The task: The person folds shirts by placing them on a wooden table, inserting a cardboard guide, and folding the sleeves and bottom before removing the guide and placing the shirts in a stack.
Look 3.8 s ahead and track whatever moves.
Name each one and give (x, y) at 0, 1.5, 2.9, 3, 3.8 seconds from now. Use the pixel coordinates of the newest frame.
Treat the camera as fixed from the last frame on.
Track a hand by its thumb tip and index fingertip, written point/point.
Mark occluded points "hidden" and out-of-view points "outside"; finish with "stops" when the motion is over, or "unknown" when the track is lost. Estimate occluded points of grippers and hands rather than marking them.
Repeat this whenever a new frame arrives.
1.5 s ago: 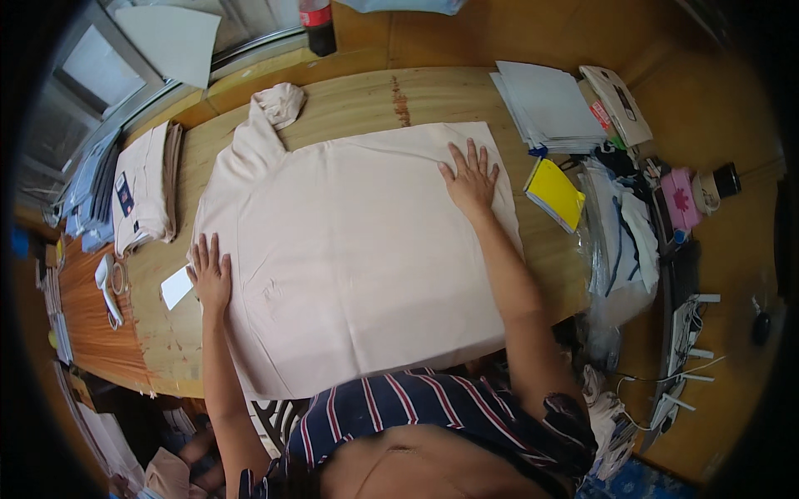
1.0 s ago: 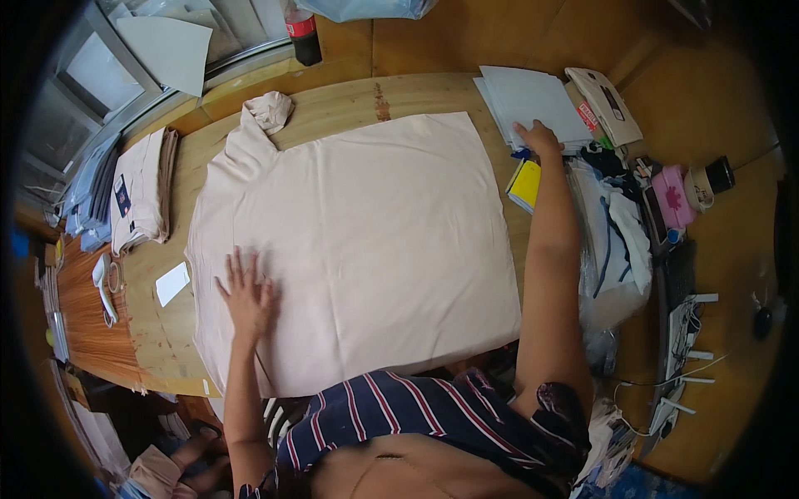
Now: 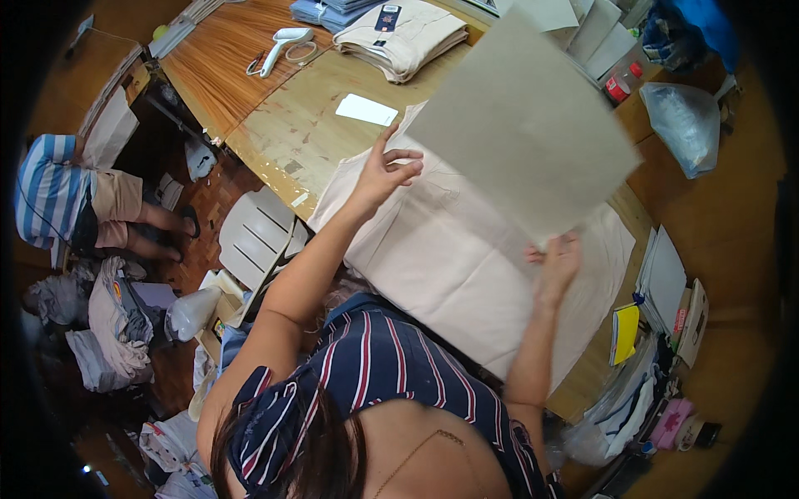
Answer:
pale pink long-sleeved shirt: (464, 262) (464, 262) (464, 264) (461, 263) (464, 246)
grey cardboard folding guide: (524, 128) (427, 182) (424, 213) stops
left hand: (414, 163)/(400, 136) (379, 222)/(378, 197) (356, 197)/(391, 164) (349, 206)/(388, 168) (355, 211)/(384, 172)
right hand: (556, 235)/(560, 230) (450, 262)/(476, 245) (581, 358)/(585, 350) (576, 363)/(580, 354) (493, 98)/(494, 94)

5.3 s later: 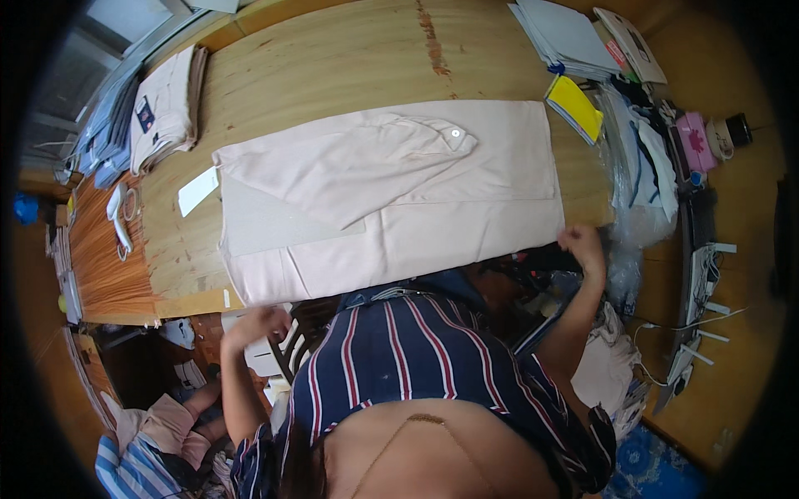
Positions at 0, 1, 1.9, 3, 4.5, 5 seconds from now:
pale pink long-sleeved shirt: (393, 193) (381, 181) (391, 184) (374, 181) (363, 191) (333, 197)
left hand: (285, 317)/(287, 324) (194, 178)/(202, 161) (370, 219)/(360, 185) (265, 244)/(244, 221) (407, 192)/(404, 153) (378, 123)/(374, 127)
right hand: (559, 237)/(562, 235) (569, 161)/(568, 154) (521, 134)/(525, 115) (281, 57)/(291, 49) (523, 190)/(543, 185) (421, 202)/(402, 185)

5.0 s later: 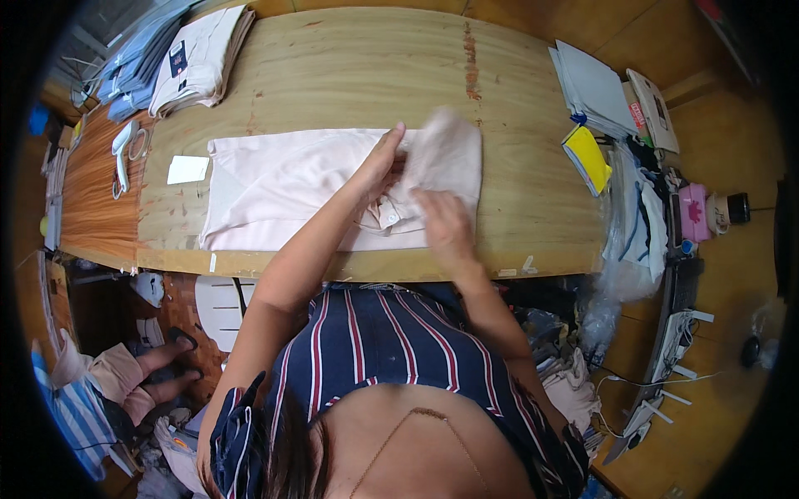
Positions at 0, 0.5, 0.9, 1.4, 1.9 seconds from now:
pale pink long-sleeved shirt: (343, 190) (338, 189) (343, 189) (332, 191) (378, 203)
left hand: (405, 129)/(398, 133) (451, 216)/(454, 172) (469, 251)/(469, 200) (451, 235)/(459, 201) (361, 200)/(375, 184)
right hand: (430, 214)/(416, 194) (496, 200)/(487, 186) (470, 134)/(461, 116) (454, 158)/(430, 143) (456, 97)/(450, 89)

